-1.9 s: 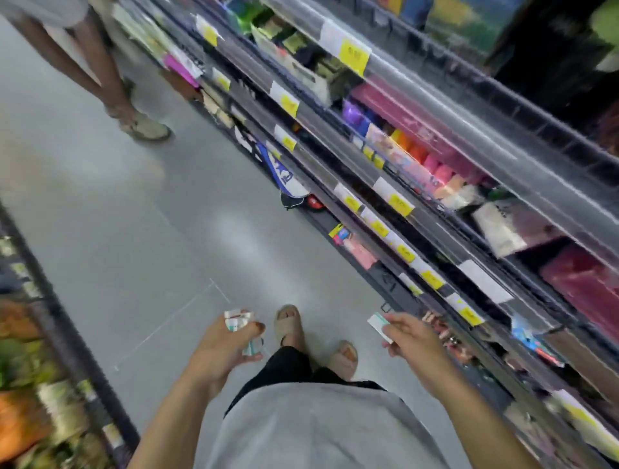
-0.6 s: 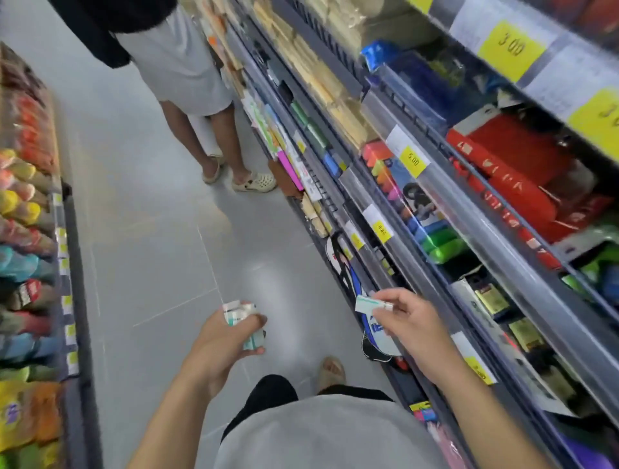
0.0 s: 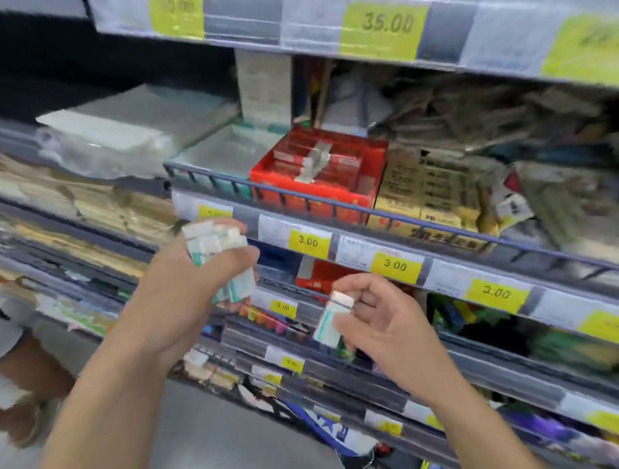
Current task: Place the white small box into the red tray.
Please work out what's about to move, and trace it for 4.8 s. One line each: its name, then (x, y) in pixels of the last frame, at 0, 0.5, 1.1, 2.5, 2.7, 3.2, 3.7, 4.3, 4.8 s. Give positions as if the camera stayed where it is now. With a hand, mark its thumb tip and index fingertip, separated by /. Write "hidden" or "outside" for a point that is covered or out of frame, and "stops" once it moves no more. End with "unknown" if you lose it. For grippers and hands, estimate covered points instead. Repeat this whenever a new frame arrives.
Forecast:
bunch of small white and teal boxes: (221, 257) (213, 166) (154, 128) (94, 80) (93, 80) (108, 86) (120, 90) (117, 92) (121, 96)
small white and teal box: (334, 320) (338, 216) (277, 115) (256, 146) (254, 141) hidden hidden hidden hidden
small white and teal box: hidden hidden hidden hidden hidden hidden (203, 109) (224, 146) (225, 149)
left hand: (253, 254)/(247, 230) (247, 162)/(245, 142) (187, 122)/(184, 113) (110, 71)/(122, 77) (116, 72)/(119, 77) (139, 71)/(136, 80) (152, 88)/(142, 93) (146, 90)/(142, 100) (150, 90)/(150, 102)
right hand: (334, 317)/(333, 295) (343, 217)/(330, 177) (283, 106)/(254, 95) (264, 146)/(257, 145) (261, 147)/(251, 146) (164, 103)/(162, 80) (201, 109)/(205, 89) (234, 148)/(226, 140) (233, 153)/(226, 149)

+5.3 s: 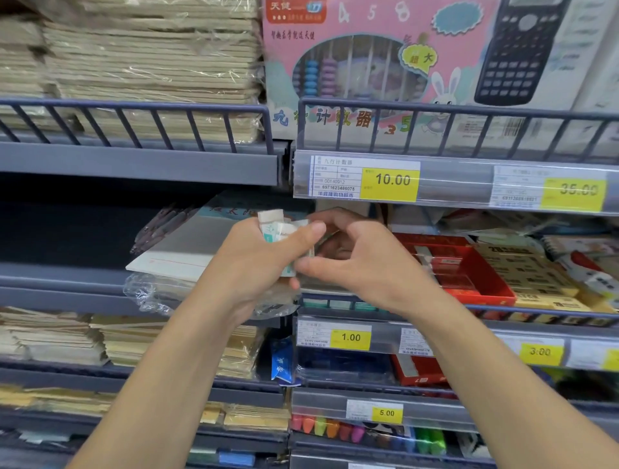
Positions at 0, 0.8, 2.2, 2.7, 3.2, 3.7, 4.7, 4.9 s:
bunch of small white and teal boxes: (280, 235) (270, 231) (286, 231) (281, 232) (267, 221) (280, 238) (271, 224) (279, 244)
small white and teal box: hidden hidden hidden (319, 253) (337, 252) hidden hidden hidden
left hand: (323, 227)/(316, 241) (307, 226)/(287, 236) (329, 214)/(333, 239) (317, 233)/(310, 254) (288, 229)/(277, 239) (308, 234)/(299, 254) (304, 215)/(275, 240) (285, 231)/(282, 238)
right hand: (298, 264)/(301, 233) (366, 262)/(356, 251) (299, 263)/(296, 221) (320, 259)/(314, 234) (339, 250)/(334, 246) (323, 275)/(323, 270) (356, 224)/(346, 218) (362, 244)/(351, 231)

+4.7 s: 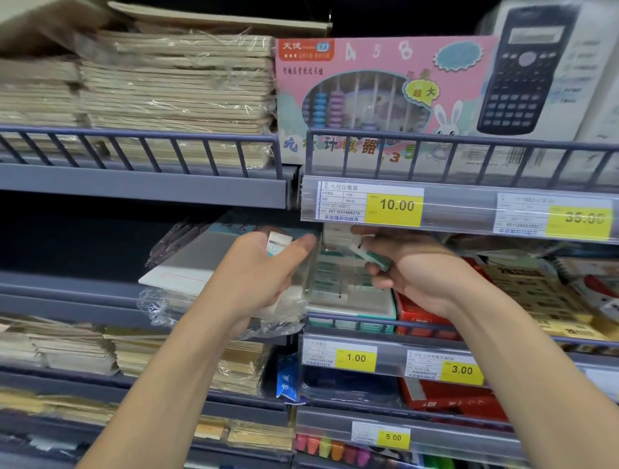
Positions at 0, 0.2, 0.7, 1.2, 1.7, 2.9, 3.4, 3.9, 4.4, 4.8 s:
bunch of small white and teal boxes: (280, 244) (287, 263) (298, 256) (310, 257) hidden hidden hidden hidden hidden hidden
small white and teal box: (372, 255) (376, 258) (367, 282) hidden hidden hidden hidden hidden hidden hidden
small white and teal box: hidden hidden hidden hidden (308, 257) (305, 259) (330, 256) (365, 298) (363, 305) hidden
left hand: (312, 235)/(283, 258) (293, 250)/(290, 257) (307, 255)/(313, 252) (325, 260)/(325, 249) (338, 268)/(328, 261) (314, 258)/(308, 246) (335, 256)/(317, 244) (348, 325)/(346, 310) (345, 322)/(344, 312) (327, 293)/(338, 272)
right hand: (363, 244)/(354, 237) (368, 264)/(358, 251) (357, 292)/(352, 284) (358, 290)/(358, 295) (337, 271)/(325, 244) (321, 304)/(331, 303) (329, 275)/(353, 274) (372, 292)/(365, 291) (363, 308)/(361, 301) (376, 289)/(371, 270)

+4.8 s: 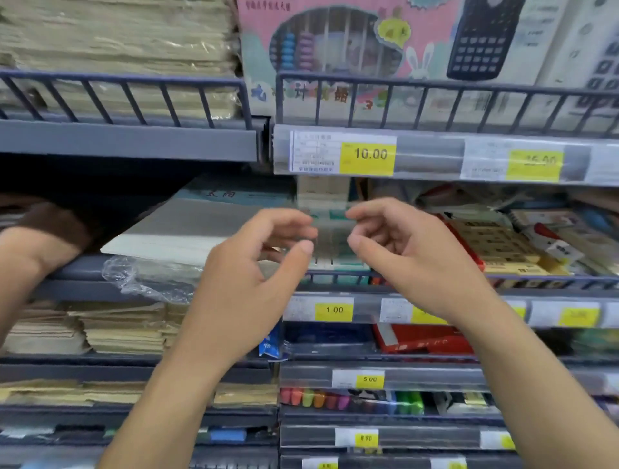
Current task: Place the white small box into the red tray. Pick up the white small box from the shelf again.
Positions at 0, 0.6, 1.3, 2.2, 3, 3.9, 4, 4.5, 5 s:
left hand: (304, 243)/(313, 222) outside outside outside outside outside outside outside outside
right hand: (351, 239)/(345, 221) outside outside outside outside outside outside outside outside

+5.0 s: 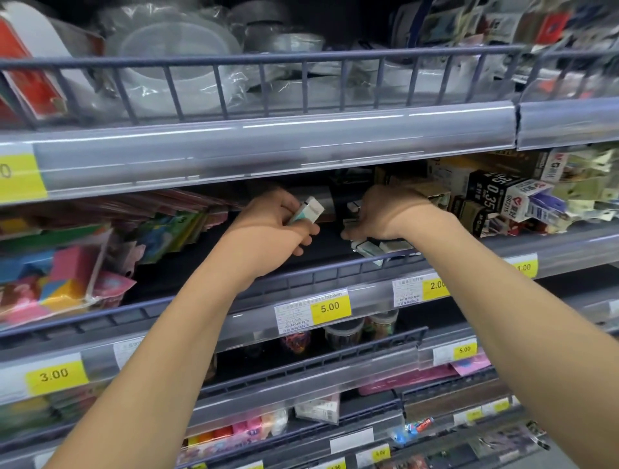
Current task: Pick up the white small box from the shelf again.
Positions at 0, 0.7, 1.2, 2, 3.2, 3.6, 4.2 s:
small white and teal box: (397, 247) (396, 248) (396, 250) (357, 222) hidden hidden hidden
small white and teal box: (369, 251) (369, 251) (369, 251) (369, 251) (319, 221) hidden hidden
left hand: (302, 222)/(304, 213) (318, 206)/(323, 209) (314, 218)/(317, 204) (348, 214)/(329, 208) (348, 208)/(336, 205) (327, 220)/(331, 214) (322, 227)/(319, 215)
right hand: (339, 232)/(372, 230) (312, 238)/(311, 221) (392, 247)/(382, 242) (357, 225)/(345, 212) (324, 226)/(315, 199) (304, 240)/(310, 206) (373, 232)/(369, 219)

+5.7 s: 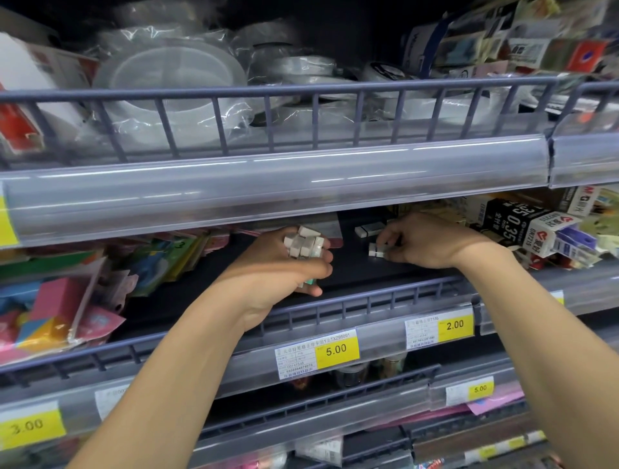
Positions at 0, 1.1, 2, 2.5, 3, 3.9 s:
bunch of small white and teal boxes: (306, 247) (309, 248) (307, 247) (313, 249) (311, 244) outside
small white and teal box: (369, 229) (369, 229) (334, 247) hidden hidden hidden
small white and teal box: hidden hidden hidden (396, 227) (374, 244) outside
left hand: (329, 271)/(330, 250) (330, 274)/(327, 255) (338, 275)/(330, 246) (337, 275)/(330, 251) (335, 267)/(323, 243) outside
right hand: (383, 257)/(377, 250) (380, 243)/(361, 214) (334, 263)/(331, 245) (396, 244)/(404, 243) (379, 252)/(371, 237) outside

